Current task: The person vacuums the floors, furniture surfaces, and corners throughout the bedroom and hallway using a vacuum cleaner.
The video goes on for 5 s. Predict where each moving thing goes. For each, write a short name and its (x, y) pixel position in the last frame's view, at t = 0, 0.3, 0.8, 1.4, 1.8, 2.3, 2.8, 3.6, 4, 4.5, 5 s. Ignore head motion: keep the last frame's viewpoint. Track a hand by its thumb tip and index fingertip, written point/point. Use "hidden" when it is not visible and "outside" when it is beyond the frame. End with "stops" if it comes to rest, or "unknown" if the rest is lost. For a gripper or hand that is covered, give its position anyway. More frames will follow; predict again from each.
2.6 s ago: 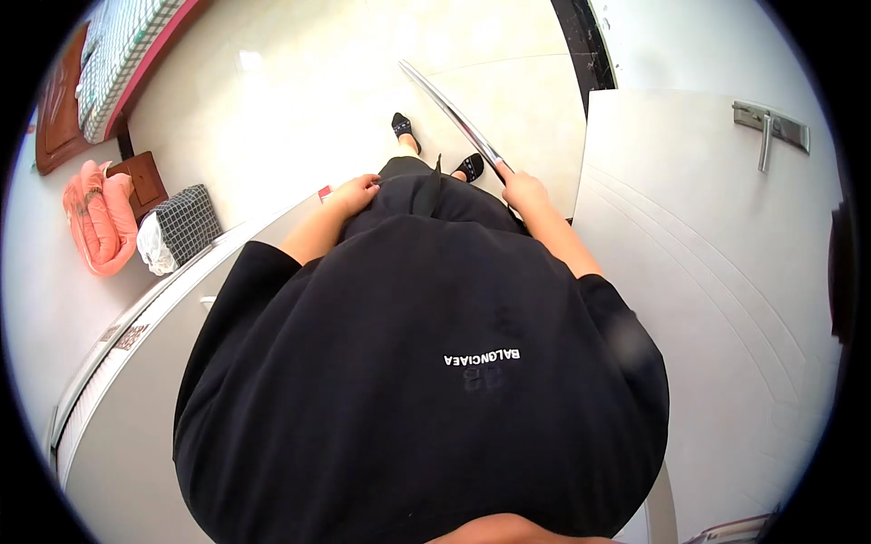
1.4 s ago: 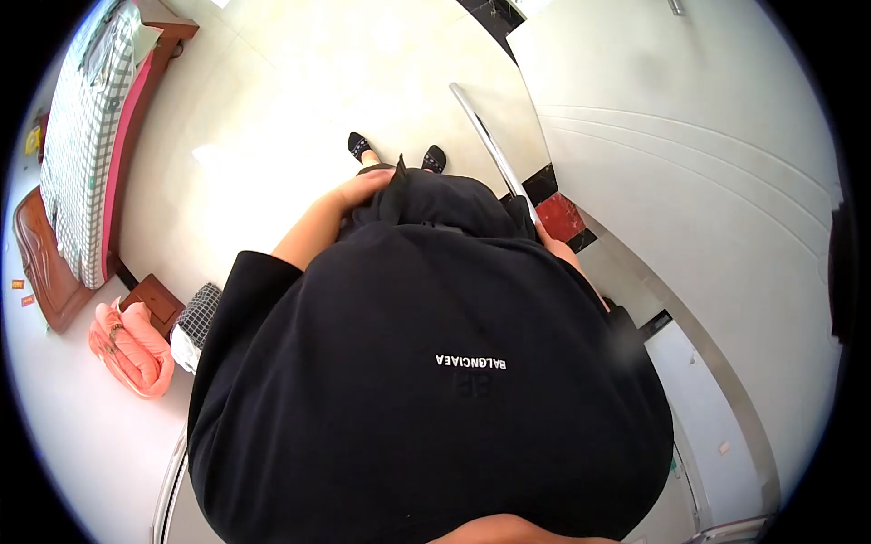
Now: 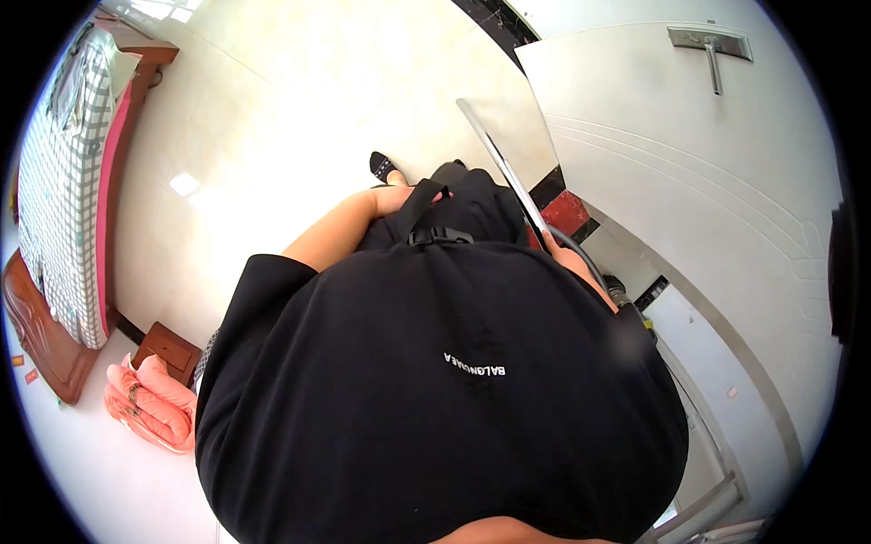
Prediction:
metal vacuum wand with grey hose: (508, 170) (510, 146) (557, 113) (556, 80) (539, 84) (519, 61) (495, 47) outside (458, 8) (483, 40) (482, 23)
left hand: (433, 194)/(441, 200) (421, 178)/(432, 177) (390, 115)/(394, 112) (406, 58)/(404, 58) (381, 50)/(380, 50) (341, 3)/(344, 6) outside/(311, 2) (291, 9)/(294, 14) (295, 12)/(297, 19) (303, 12)/(306, 18) (308, 6)/(309, 12)
right hand: (543, 257)/(547, 232) (540, 232)/(543, 202) (566, 192)/(572, 163) (559, 143)/(568, 125) (529, 141)/(543, 128) (486, 104)/(511, 102) (463, 90)/(483, 78) (440, 28)/(450, 10) (441, 61)/(470, 50) (456, 92)/(483, 83) (449, 94)/(480, 86)

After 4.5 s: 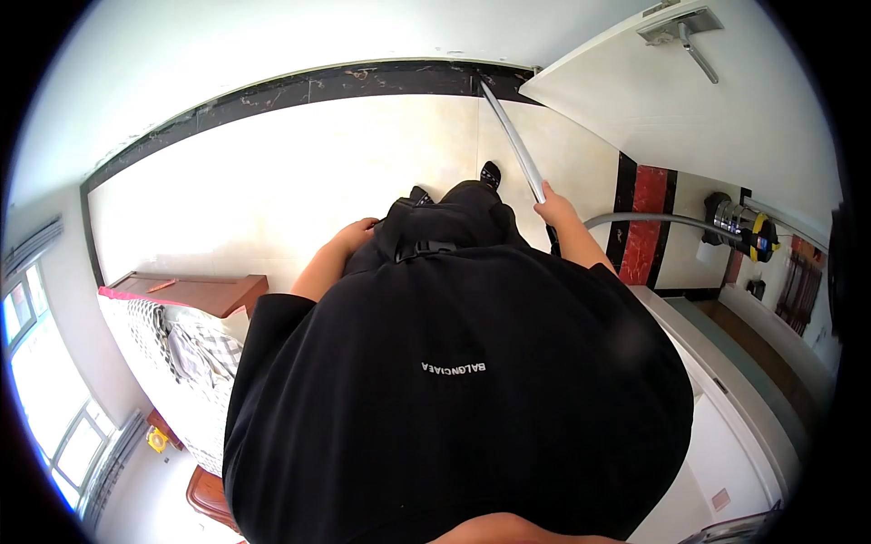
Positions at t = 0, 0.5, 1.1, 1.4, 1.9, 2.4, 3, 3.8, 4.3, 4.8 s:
metal vacuum wand with grey hose: (519, 146) (509, 137) (507, 137) (507, 146) (504, 145) (501, 133) (501, 133) (496, 133) (506, 134) (521, 142)

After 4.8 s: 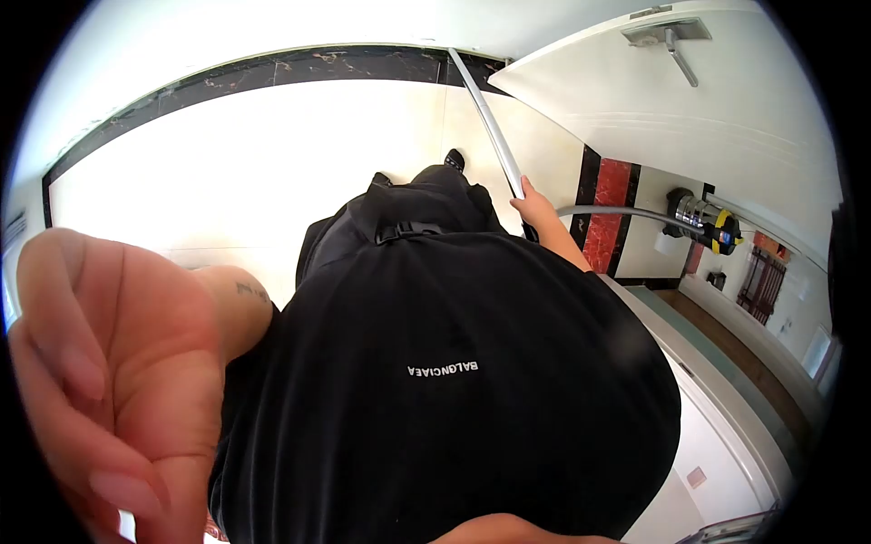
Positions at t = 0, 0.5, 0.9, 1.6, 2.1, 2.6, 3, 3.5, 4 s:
metal vacuum wand with grey hose: (494, 131) (508, 134) (521, 146) (518, 139) (508, 134) (495, 158) (572, 206) (590, 259) (635, 258)
left hand: (162, 537)/outside (158, 520)/outside (156, 515)/outside (126, 477)/(109, 497) (192, 205)/(204, 154) (367, 87)/(385, 64) (635, 110)/(638, 104) (694, 220)/(695, 219) (697, 225)/(694, 223)
right hand: (512, 202)/(526, 175) (520, 203)/(535, 179) (525, 201)/(541, 184) (519, 199)/(535, 186) (518, 203)/(535, 179) (518, 230)/(526, 205) (557, 256)/(572, 245) (561, 296)/(568, 295) (615, 281)/(612, 281)

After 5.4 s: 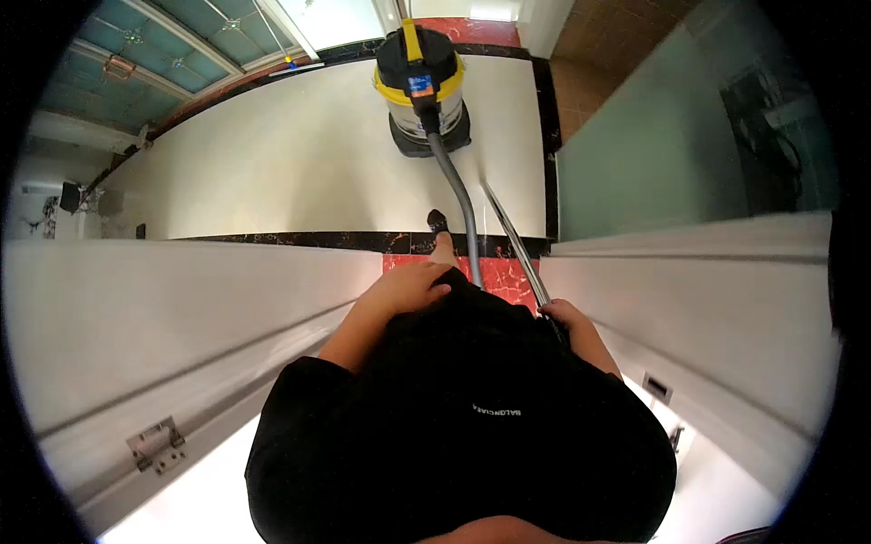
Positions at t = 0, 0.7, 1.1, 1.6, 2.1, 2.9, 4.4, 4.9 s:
metal vacuum wand with grey hose: (519, 248) (506, 140) (512, 100) (509, 58) (490, 41) (419, 37) (457, 10) outside
yellow and black canister vacuum cleaner: (422, 90) (422, 90) (419, 89) (405, 91) (374, 74) (323, 72) (328, 63) (328, 63)
left hand: (445, 290)/(447, 267) (439, 107)/(442, 90) (433, 69)/(436, 47) (421, 55)/(419, 50) (378, 49)/(372, 38) (314, 50)/(309, 44) (377, 65)/(374, 74) (370, 24)/(370, 32)
right hand: (538, 311)/(540, 315) (530, 189)/(534, 180) (530, 136)/(537, 136) (547, 85)/(546, 83) (530, 61)/(529, 58) (462, 35)/(457, 33) (498, 15)/(496, 19) outside

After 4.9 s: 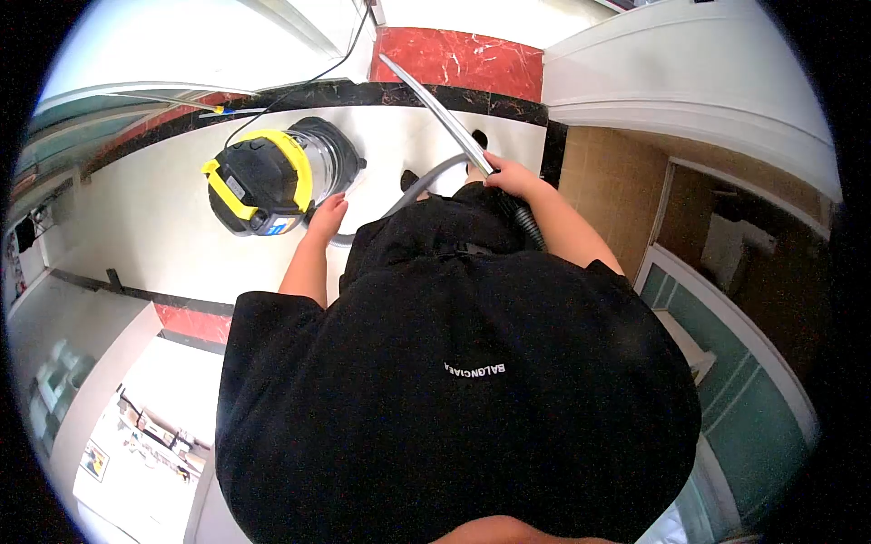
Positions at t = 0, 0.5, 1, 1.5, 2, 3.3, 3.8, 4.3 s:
metal vacuum wand with grey hose: (446, 118) (465, 78) (478, 40) (482, 23) (491, 25) (580, 121) (560, 167) (558, 200)
left hand: (346, 202)/(344, 195) (364, 226)/(359, 222) (404, 196)/(396, 192) (418, 193)/(414, 190) (417, 183)/(408, 181) (363, 200)/(358, 195) (360, 186)/(358, 177) (345, 166)/(343, 159)
right hand: (485, 185)/(482, 151) (519, 133)/(503, 110) (532, 82)/(519, 69) (530, 58)/(513, 49) (543, 63)/(529, 52) (594, 173)/(590, 167) (559, 231)/(562, 221) (541, 259)/(549, 249)

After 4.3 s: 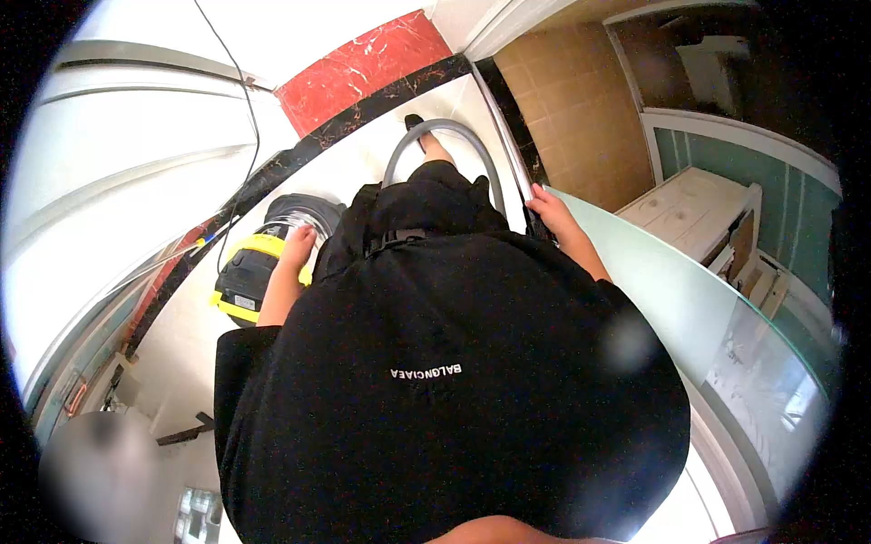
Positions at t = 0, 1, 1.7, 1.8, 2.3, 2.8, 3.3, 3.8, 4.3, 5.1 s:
metal vacuum wand with grey hose: (508, 136) (515, 140) (523, 137) (524, 131) (532, 132) (564, 114) (606, 108) (630, 75) (639, 58) (629, 84)
left hand: (313, 231)/(310, 226) (323, 231)/(322, 223) (321, 232)/(319, 225) (330, 240)/(328, 234) (339, 243)/(335, 236) (360, 231)/(353, 228) (463, 152)/(457, 146) (420, 191)/(414, 189) (460, 174)/(446, 171) (452, 169)/(444, 165)
right hand: (527, 201)/(532, 186) (530, 210)/(539, 194) (530, 187)/(529, 177) (528, 175)/(528, 167) (538, 189)/(549, 175) (575, 161)/(578, 151) (618, 151)/(612, 142) (628, 95)/(621, 98) (634, 68)/(629, 72) (630, 111)/(624, 105)

